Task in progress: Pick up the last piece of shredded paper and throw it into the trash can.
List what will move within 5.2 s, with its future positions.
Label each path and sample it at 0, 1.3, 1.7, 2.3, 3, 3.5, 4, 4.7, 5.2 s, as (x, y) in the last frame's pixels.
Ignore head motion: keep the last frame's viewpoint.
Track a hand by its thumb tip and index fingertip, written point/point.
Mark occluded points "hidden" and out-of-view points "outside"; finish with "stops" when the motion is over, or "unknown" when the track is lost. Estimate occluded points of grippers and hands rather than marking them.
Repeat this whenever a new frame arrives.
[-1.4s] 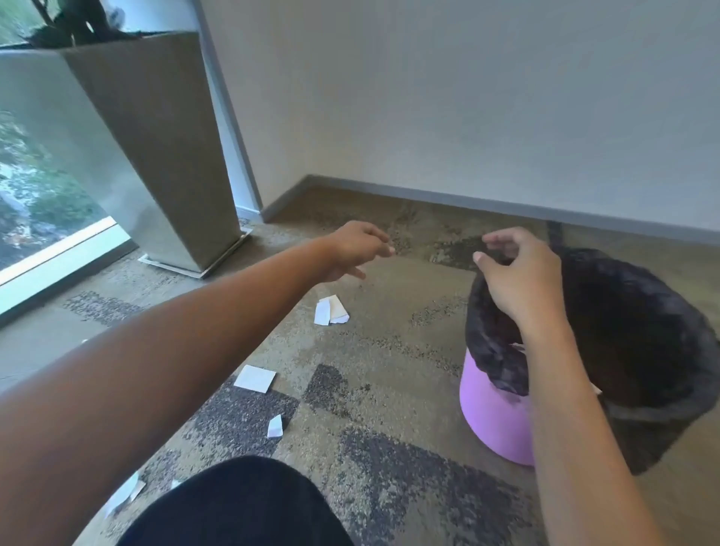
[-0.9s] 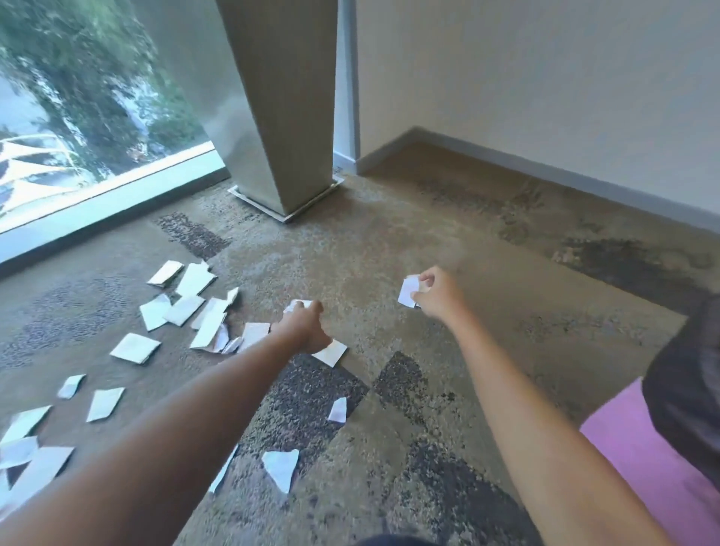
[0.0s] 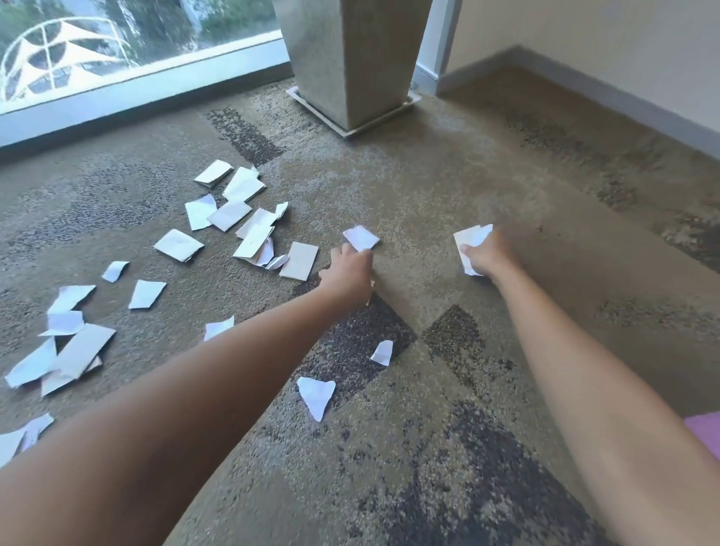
bunch of white and beige paper scraps: (472, 248) (360, 248) (357, 248) (243, 236) (241, 244) (292, 272) (266, 260) (262, 263) (325, 216)
small bunch of card and paper scraps: (369, 293) (321, 398) (322, 413) (238, 360) (261, 369) (273, 367) hidden hidden (265, 370)
left hand: (364, 284)/(367, 265) (311, 423)/(330, 363) (321, 399)/(331, 376) (275, 373)/(265, 371) (261, 373)/(253, 368) (263, 370)/(262, 360) (271, 366)/(271, 360) (278, 357)/(276, 354) (261, 371)/(260, 357)
right hand: (464, 247)/(487, 236) (360, 250)/(383, 228) (354, 247)/(364, 239) (246, 230)/(254, 230) (236, 250)/(251, 229) (293, 270)/(323, 235) (263, 270)/(265, 237) (262, 269)/(272, 260) (318, 220)/(308, 213)

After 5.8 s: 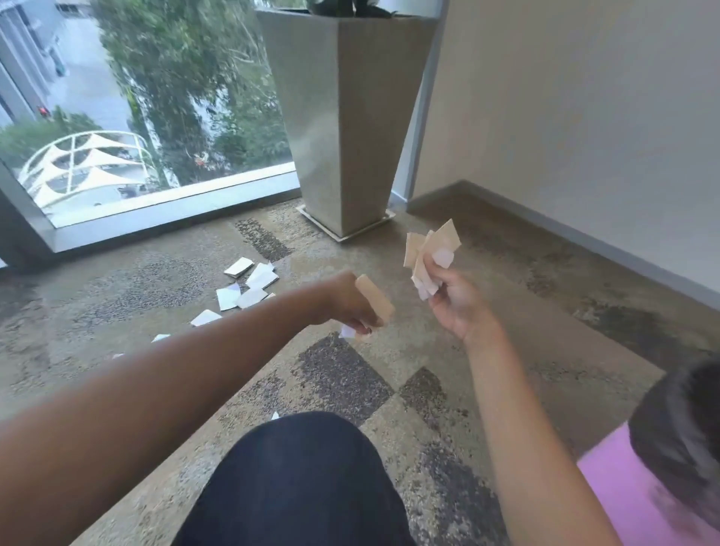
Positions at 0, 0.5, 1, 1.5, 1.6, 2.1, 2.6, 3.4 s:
bunch of white and beige paper scraps: (431, 254) (700, 239) outside hidden hidden hidden hidden hidden
small bunch of card and paper scraps: (371, 303) (606, 312) outside hidden hidden hidden hidden hidden
bunch of white paper scraps: hidden hidden hidden hidden hidden (282, 419) (271, 422) (201, 388)
left hand: (374, 327)/(367, 308) (624, 340)/(623, 328) outside (639, 303)/(635, 299) (566, 276)/(564, 273) (331, 278)/(335, 283) (201, 383)/(182, 377) (121, 452)/(66, 455)
right hand: (424, 257)/(416, 250) (698, 245)/(686, 240) outside (711, 335)/(718, 350) (642, 301)/(650, 317) (365, 295)/(379, 293) (270, 436)/(265, 427) (215, 392)/(221, 385)

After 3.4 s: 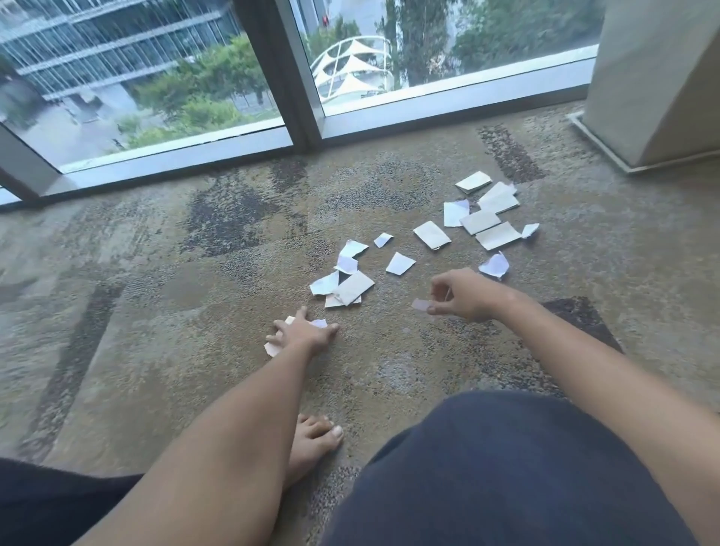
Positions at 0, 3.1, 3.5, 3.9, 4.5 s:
thick stack of paper scraps: (292, 335) (366, 183) (340, 239) (349, 239) (336, 249)
bunch of white paper scraps: (422, 305) (371, 279) (324, 316) (327, 315) (354, 284)
left hand: (341, 326)/(307, 308) (364, 225)/(376, 224) (354, 269)/(364, 250) (351, 277)/(369, 242) (344, 282)/(353, 264)
right hand: (427, 312)/(435, 307) (370, 298)/(375, 290) (338, 323)/(334, 324) (345, 320)/(335, 309) (366, 297)/(368, 282)

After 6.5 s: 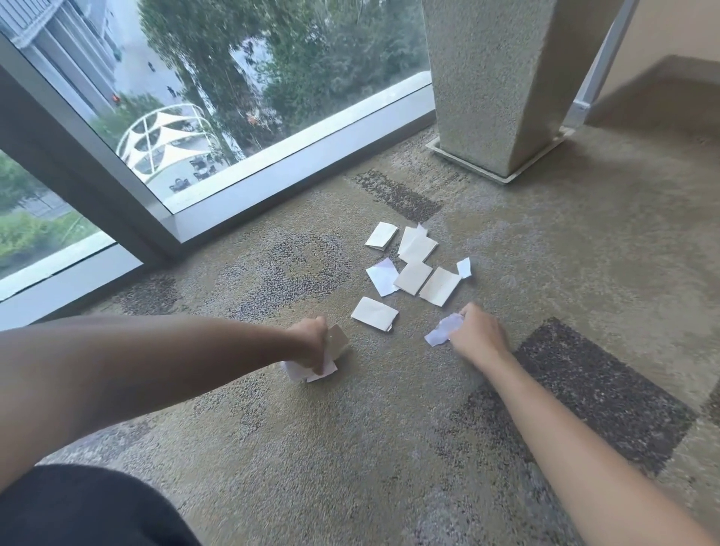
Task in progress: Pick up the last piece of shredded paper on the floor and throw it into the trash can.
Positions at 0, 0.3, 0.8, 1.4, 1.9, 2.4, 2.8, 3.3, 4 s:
thick stack of paper scraps: (319, 356) (340, 341) (374, 331) (400, 300) (589, 150) outside hidden hidden hidden
bunch of white paper scraps: (444, 329) (444, 331) (460, 319) (484, 254) outside hidden hidden hidden hidden
left hand: (324, 372)/(320, 335) (339, 353)/(340, 331) (365, 345)/(380, 323) (413, 320)/(409, 288) (630, 174)/(639, 109) outside unknown
right hand: (458, 324)/(464, 319) (458, 331)/(464, 323) (470, 318)/(474, 316) (488, 264)/(487, 263) (702, 60)/outside unknown

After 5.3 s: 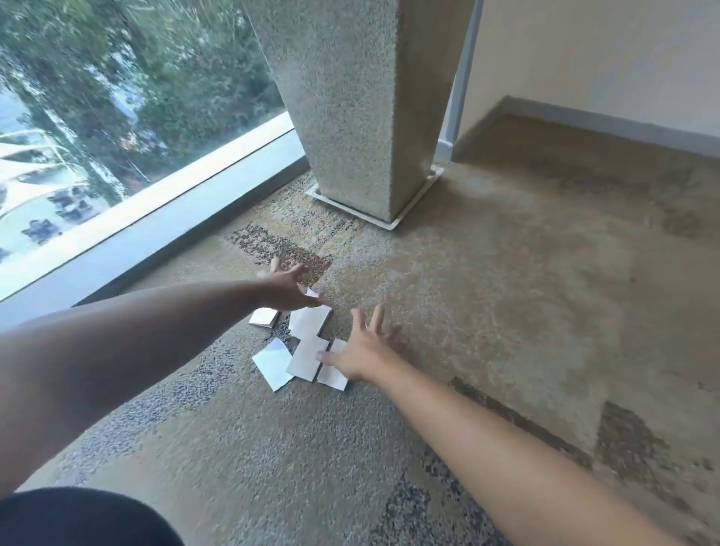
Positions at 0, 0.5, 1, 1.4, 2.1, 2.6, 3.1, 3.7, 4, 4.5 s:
stack of beige paper pieces: (309, 320) (311, 312) (305, 324) (286, 310) (286, 383) (332, 301) (415, 304) (482, 291) (539, 241) outside
pair of beige paper pieces: (334, 367) (347, 345) (325, 369) (344, 375) (343, 370) (387, 340) (423, 322) (489, 302) (546, 252) outside
left hand: (324, 308)/(305, 270) (325, 330)/(305, 293) (308, 339)/(291, 303) (286, 326)/(290, 305) (269, 398)/(298, 360) (343, 318)/(336, 305) (426, 289)/(414, 292) (514, 277)/(480, 263) (601, 184)/(550, 205) outside
right hand: (318, 357)/(356, 310) (302, 365)/(328, 341) (317, 375)/(336, 341) (334, 361)/(339, 350) (341, 359)/(344, 347) (390, 331)/(402, 329) (434, 309)/(416, 304) (488, 279)/(474, 275) (557, 230)/(548, 228) outside

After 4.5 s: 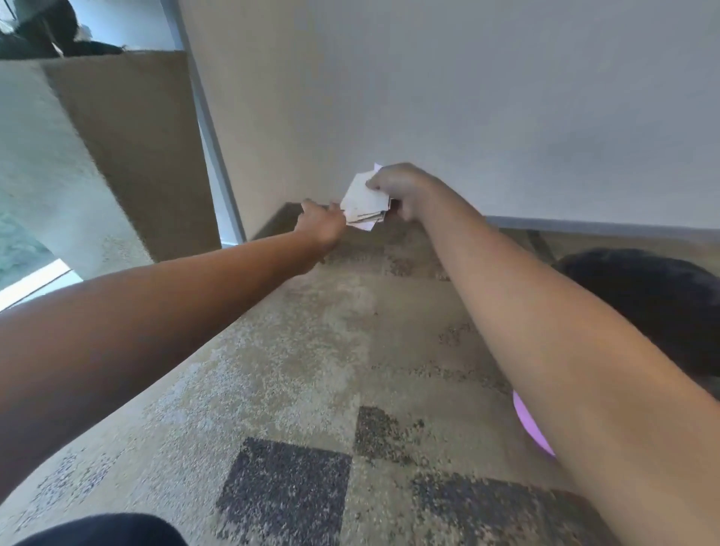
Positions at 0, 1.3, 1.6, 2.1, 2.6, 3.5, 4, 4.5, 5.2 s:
pink trash can with black liner: (624, 338) (624, 338) (624, 338) (624, 338) (624, 338) (636, 369) (646, 367) (640, 367) (523, 306)
stack of beige paper pieces: (366, 199) (613, 352) (613, 352) (613, 352) (613, 352) (613, 352) (613, 352) (613, 352) hidden
pair of beige paper pieces: (366, 207) (633, 355) (633, 355) hidden hidden hidden hidden hidden hidden
left hand: (338, 199)/(321, 209) (615, 242)/(588, 257) (578, 239)/(554, 253) (482, 228)/(467, 243) (432, 266)/(424, 275) (580, 323)/(571, 320) (575, 322)/(567, 316) (581, 313)/(564, 315) (460, 250)/(455, 256)
right hand: (375, 185)/(370, 181) (643, 289)/(639, 290) (619, 261)/(619, 271) (524, 232)/(521, 237) (441, 243)/(433, 240) (595, 238)/(608, 235) unknown

